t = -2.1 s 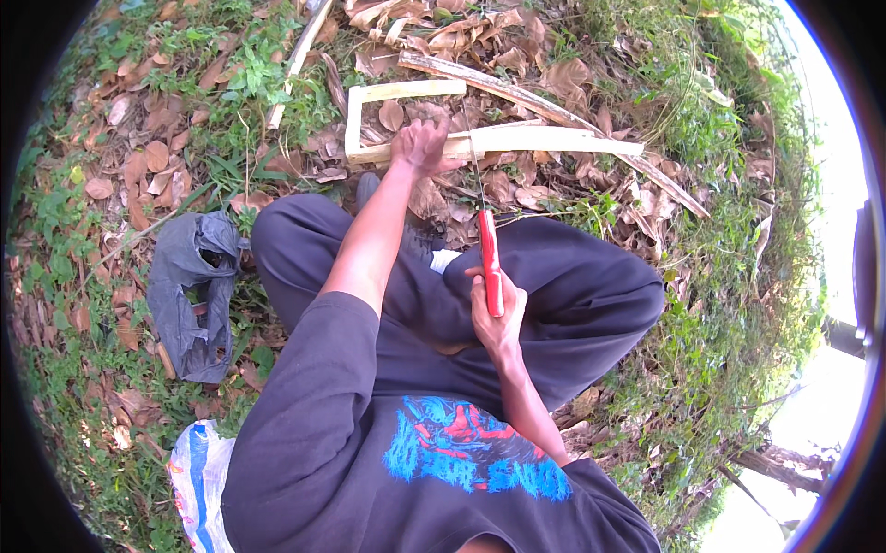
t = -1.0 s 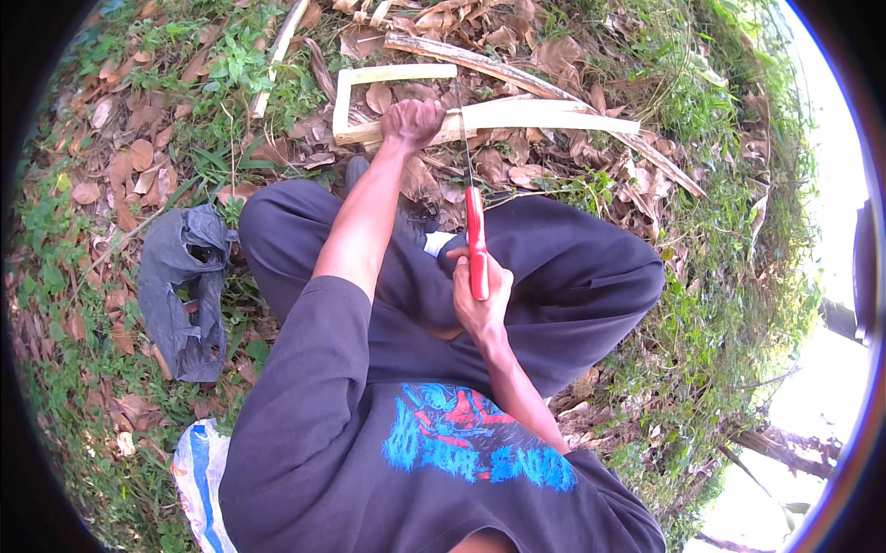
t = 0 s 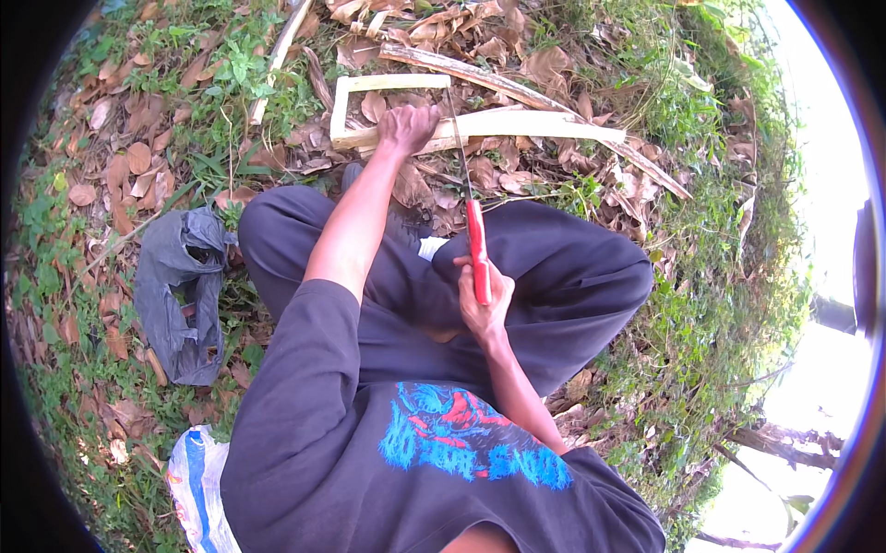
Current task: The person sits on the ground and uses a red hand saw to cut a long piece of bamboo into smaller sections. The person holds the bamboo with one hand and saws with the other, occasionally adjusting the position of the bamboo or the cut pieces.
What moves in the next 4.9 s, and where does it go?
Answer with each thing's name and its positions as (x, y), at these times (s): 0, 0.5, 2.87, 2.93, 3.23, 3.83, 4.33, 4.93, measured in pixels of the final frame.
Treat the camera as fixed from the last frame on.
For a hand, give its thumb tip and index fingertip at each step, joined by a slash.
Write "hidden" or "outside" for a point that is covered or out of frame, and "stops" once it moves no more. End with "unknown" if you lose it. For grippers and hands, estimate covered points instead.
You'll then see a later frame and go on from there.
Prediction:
red-handled hand saw: (473, 207) (526, 229) (480, 162) (479, 161) (475, 156) (475, 163) (474, 158) (470, 174)
left hand: (434, 109)/(421, 121) (439, 142)/(435, 119) (429, 150)/(411, 128) stops
right hand: (470, 267)/(461, 262) (507, 289)/(498, 282) (483, 227)/(473, 229) (481, 225)/(473, 228) (479, 215)/(474, 224) (475, 217)/(471, 229) (475, 216)/(467, 226) (468, 231)/(466, 240)

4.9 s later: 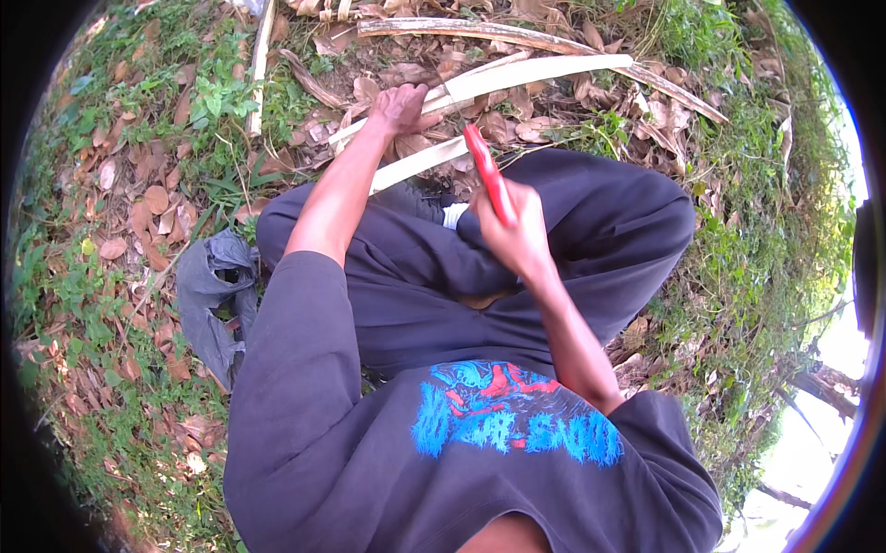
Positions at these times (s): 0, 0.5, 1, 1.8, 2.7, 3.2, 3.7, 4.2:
red-handled hand saw: (472, 135) (481, 107) (495, 166) (488, 125) (473, 154) (488, 169) (485, 162) (496, 156)
left hand: (437, 115)/(418, 94) (438, 112)/(419, 92) (437, 121)/(419, 97) (414, 180)/(413, 176) (432, 115)/(409, 94) (427, 104)/(413, 92) (434, 110)/(409, 95) (437, 112)/(411, 97)
right hand: (482, 196)/(483, 206) (496, 177)/(496, 192) (507, 236)/(494, 246) (497, 186)/(491, 189) (482, 221)/(472, 226) (497, 244)/(484, 249) (491, 234)/(482, 236) (507, 223)/(498, 234)

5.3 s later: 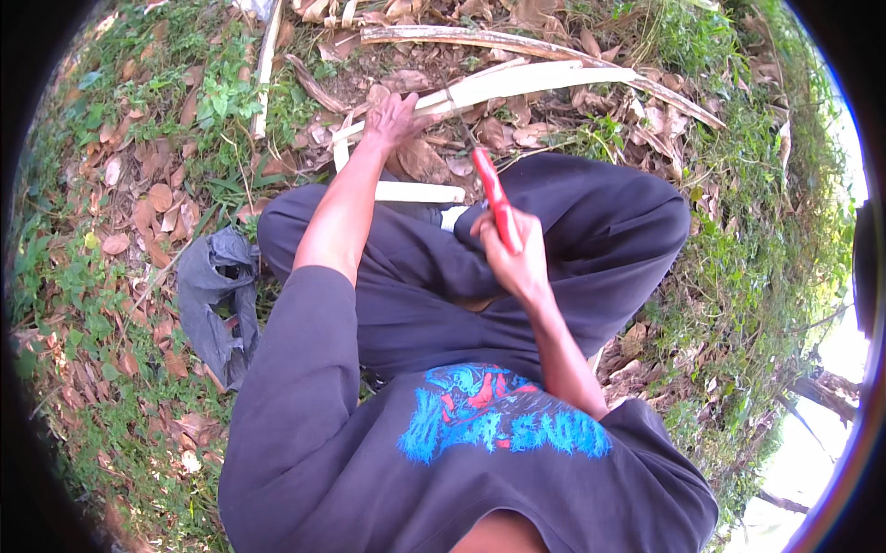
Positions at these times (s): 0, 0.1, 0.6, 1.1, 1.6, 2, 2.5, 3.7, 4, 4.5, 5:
red-handled hand saw: (480, 156) (481, 131) (471, 161) (462, 116) (467, 126) (516, 176) (484, 157) (486, 150) (475, 144) (463, 127) (477, 137)
long pale bamboo strip with bent end: (455, 95) (456, 88) (455, 95) (459, 88) (459, 94) (442, 86) (441, 86) (444, 83) (452, 96) (433, 91) (452, 93)
left hand: (435, 118)/(409, 104) (437, 113)/(410, 100) (430, 120)/(404, 105) (433, 115)/(408, 103) (433, 116)/(412, 99) (418, 106)/(399, 95) (423, 84)/(400, 93) (402, 86)/(396, 100) (412, 95)/(405, 104) (397, 92)/(390, 103) (418, 83)/(407, 92)
right hand: (485, 218)/(478, 231) (494, 189)/(487, 199) (476, 226)/(474, 231) (468, 168)/(470, 176) (469, 185)/(473, 193) (530, 256)/(523, 261) (497, 227)/(493, 232) (496, 220)/(491, 225) (483, 209)/(483, 210) (475, 193)/(474, 192) (481, 209)/(485, 207)

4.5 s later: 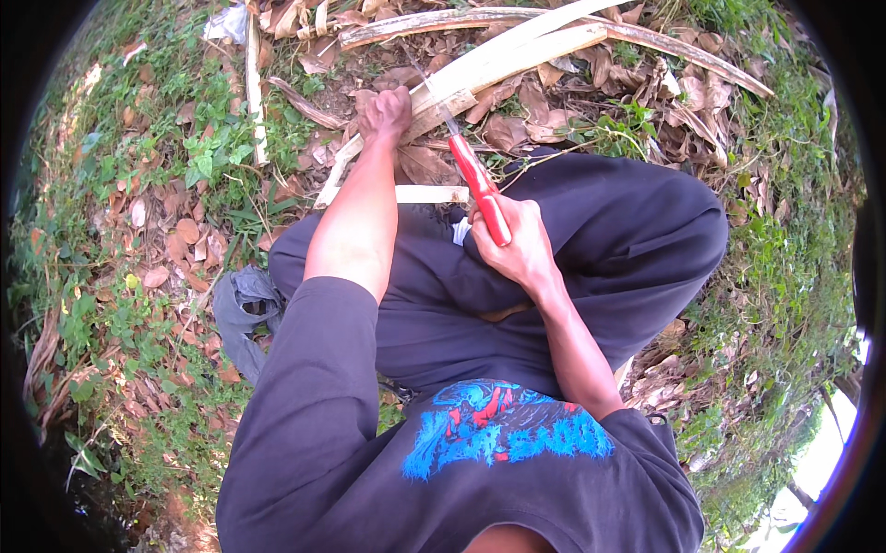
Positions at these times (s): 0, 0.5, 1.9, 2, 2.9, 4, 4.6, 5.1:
red-handled hand saw: (458, 145) (471, 159) (454, 138) (463, 164) (472, 146) (480, 115) (603, 148) (572, 209)
long pale bamboo strip with bent end: (438, 86) (456, 88) (427, 86) (430, 84) (457, 88) (435, 107) (454, 102) (448, 109)
left hand: (400, 92)/(397, 102) (416, 83)/(409, 92) (388, 85)/(387, 90) (395, 84)/(391, 92) (420, 83)/(416, 74) (463, 212)/(462, 202) (412, 120)/(413, 100) (411, 118)/(407, 100)
right hand: (478, 221)/(477, 217) (482, 242)/(487, 237) (461, 203)/(469, 203) (472, 240)/(475, 235) (485, 216)/(492, 217) (499, 161)/(489, 165) (622, 235)/(603, 230) (575, 292)/(561, 286)

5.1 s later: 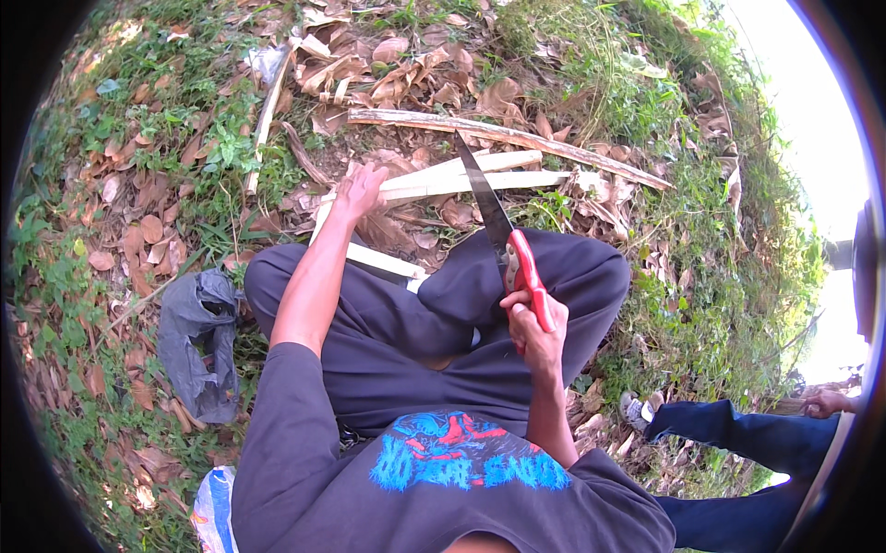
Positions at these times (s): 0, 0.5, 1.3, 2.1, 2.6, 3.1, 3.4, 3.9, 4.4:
red-handled hand saw: (512, 241) (513, 250) (506, 251) (492, 256) (481, 208) (476, 209) (462, 213) (466, 215) (470, 219)
long pale bamboo strip with bent end: (422, 180) (461, 175) (473, 183) (428, 185) (419, 175) (415, 163) stops
left hand: (379, 193)/(381, 177) (333, 190)/(330, 181) (327, 208)/(326, 195) (375, 208)/(365, 187) (384, 184)/(374, 170) (394, 151)/(373, 162) (388, 152)/(368, 166) (406, 170)/(385, 159) (398, 153)/(380, 163)
right hand: (516, 304)/(505, 301) (508, 316)/(498, 317) (499, 313)/(489, 312) (499, 317)/(487, 313) (490, 268)/(478, 267) (474, 271)/(464, 267) (462, 273)/(453, 270) (466, 278)/(455, 274) (473, 280)/(461, 279)

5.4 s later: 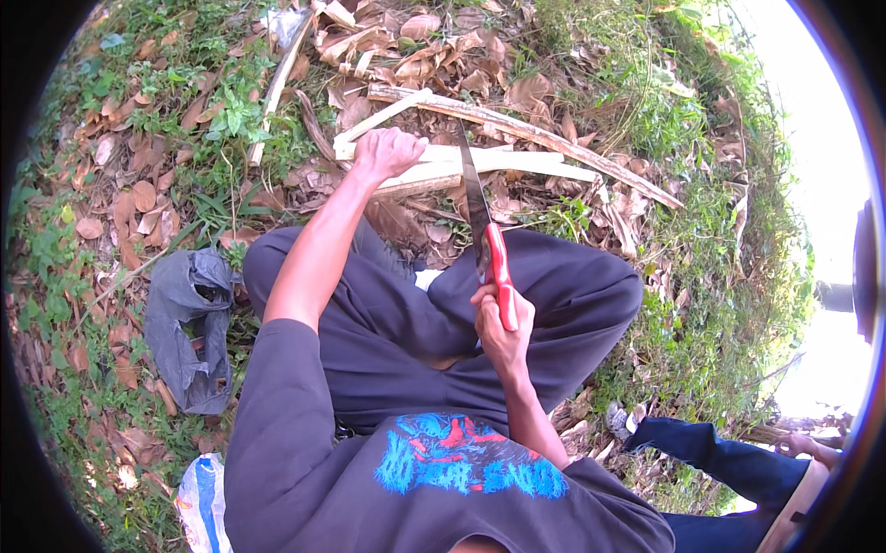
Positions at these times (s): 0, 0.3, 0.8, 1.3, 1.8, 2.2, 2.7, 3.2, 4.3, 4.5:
red-handled hand saw: (489, 232) (486, 232) (494, 226) (497, 238) (497, 232) (492, 229) (495, 215) (488, 222) (484, 215) (488, 184)
left hand: (418, 140)/(402, 148) (413, 142)/(394, 150) (415, 142)/(395, 152) (415, 143)/(393, 152) (416, 141)/(393, 151) (415, 142)/(394, 152) (417, 142)/(395, 151) (419, 143)/(398, 151) (410, 136)/(384, 147) (414, 137)/(388, 148)
right hand: (485, 290)/(474, 296) (485, 291)/(474, 299) (496, 286)/(487, 294) (499, 299)/(488, 305) (499, 291)/(488, 295) (489, 289)/(478, 295) (495, 278)/(487, 287) (491, 283)/(483, 293) (480, 266)/(479, 278) (479, 253)/(479, 263)

